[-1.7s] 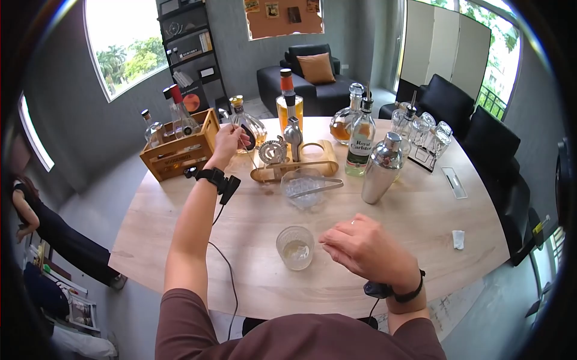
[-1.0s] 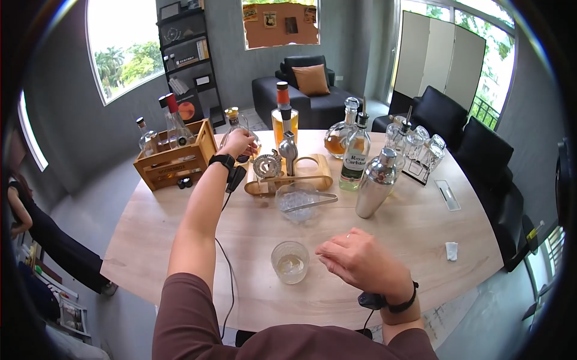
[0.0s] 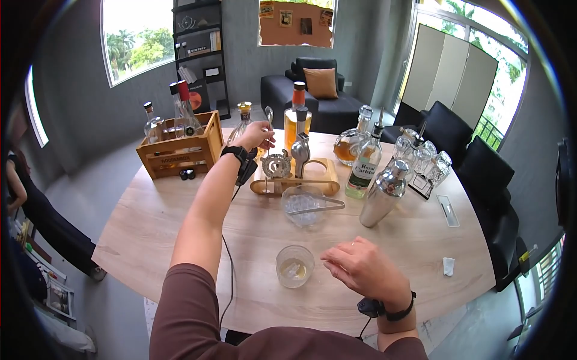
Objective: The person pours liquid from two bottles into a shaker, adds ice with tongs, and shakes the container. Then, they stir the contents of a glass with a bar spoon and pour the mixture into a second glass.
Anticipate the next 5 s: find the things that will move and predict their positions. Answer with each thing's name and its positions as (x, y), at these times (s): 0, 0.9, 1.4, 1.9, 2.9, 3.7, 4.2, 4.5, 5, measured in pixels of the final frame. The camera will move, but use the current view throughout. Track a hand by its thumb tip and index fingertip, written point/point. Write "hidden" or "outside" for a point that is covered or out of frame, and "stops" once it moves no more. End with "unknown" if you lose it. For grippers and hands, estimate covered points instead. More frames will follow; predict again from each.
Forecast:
etched patterned glass tumbler: (295, 266) (295, 266) (295, 266) (295, 266) (298, 282) (304, 299) stops
left hand: (273, 133)/(273, 134) (259, 133)/(260, 135) (256, 144)/(250, 141) (265, 274)/(274, 241) (295, 305)/(306, 269) (299, 320)/(314, 286) stops
right hand: (328, 268)/(328, 260) (325, 275)/(325, 267) (326, 279)/(325, 271) (334, 269)/(334, 260) (328, 255)/(324, 258) (322, 250)/(318, 251) stops

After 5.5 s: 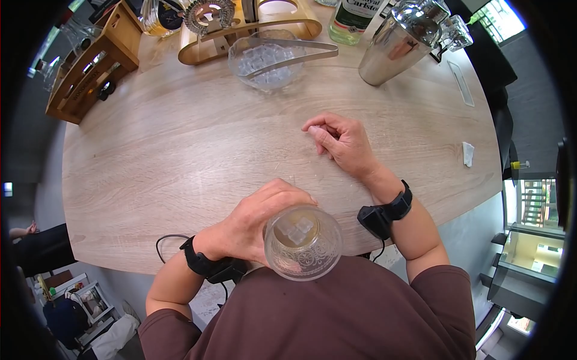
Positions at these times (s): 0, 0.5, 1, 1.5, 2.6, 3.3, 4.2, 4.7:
etched patterned glass tumbler: (302, 241) (261, 202) (232, 146) (238, 148) (242, 146) (223, 151) (225, 151) (200, 137)
clear faceted rocks glass: (454, 33) (454, 33) (454, 33) (454, 33) (480, 25) (387, 88) (327, 109) (283, 125)
left hand: (299, 264)/(312, 204) (277, 226)/(269, 156) (249, 165)/(222, 115) (251, 170)/(220, 110) (251, 172)/(226, 118) (250, 168)/(226, 113) (249, 171)/(225, 113) (222, 161)/(179, 103)
right hand: (311, 129)/(305, 131) (312, 130)/(306, 132) (320, 122)/(314, 122) (465, 54)/(471, 59) (478, 16)/(497, 31) (460, 93)/(381, 109) (322, 210)/(317, 79) (283, 172)/(290, 111)

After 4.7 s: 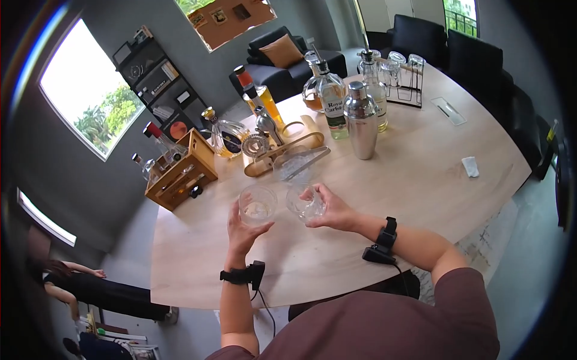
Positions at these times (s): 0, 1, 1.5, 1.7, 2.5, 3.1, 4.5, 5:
etched patterned glass tumbler: (258, 205) (271, 219) (269, 218) (270, 218) (285, 216) (282, 215) (254, 178) (254, 178)
clear faceted rocks glass: (306, 202) (303, 228) (301, 230) (301, 230) (304, 231) (304, 231) (303, 227) (297, 204)
left hand: (274, 224)/(248, 196) (263, 238)/(266, 198) (261, 237)/(269, 197) (263, 237)/(276, 199) (265, 218)/(292, 203) (265, 219)/(287, 203) (264, 184)/(242, 177) (234, 197)/(241, 198)
right hand: (306, 225)/(305, 192) (308, 247)/(301, 215) (310, 248)/(300, 217) (310, 249)/(301, 217) (311, 250)/(301, 218) (312, 249)/(301, 219) (309, 248)/(301, 217) (299, 228)/(282, 189)

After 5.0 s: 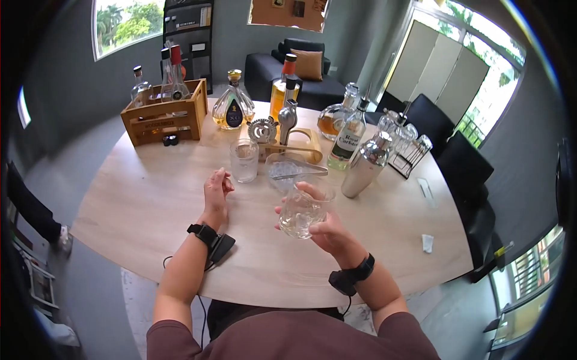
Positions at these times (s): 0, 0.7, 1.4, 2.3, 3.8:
clear faceted rocks glass: (305, 208) (334, 156) (311, 221) (298, 175) (365, 150)
left hand: (221, 168)/(226, 173) (240, 180)/(239, 181) (241, 182)/(240, 182) (241, 186)/(244, 183) (245, 189)/(244, 189)
right hand: (302, 232)/(291, 186) (301, 209)/(335, 135) (270, 231)/(341, 184) (292, 237)/(298, 146) (401, 157)/(356, 131)

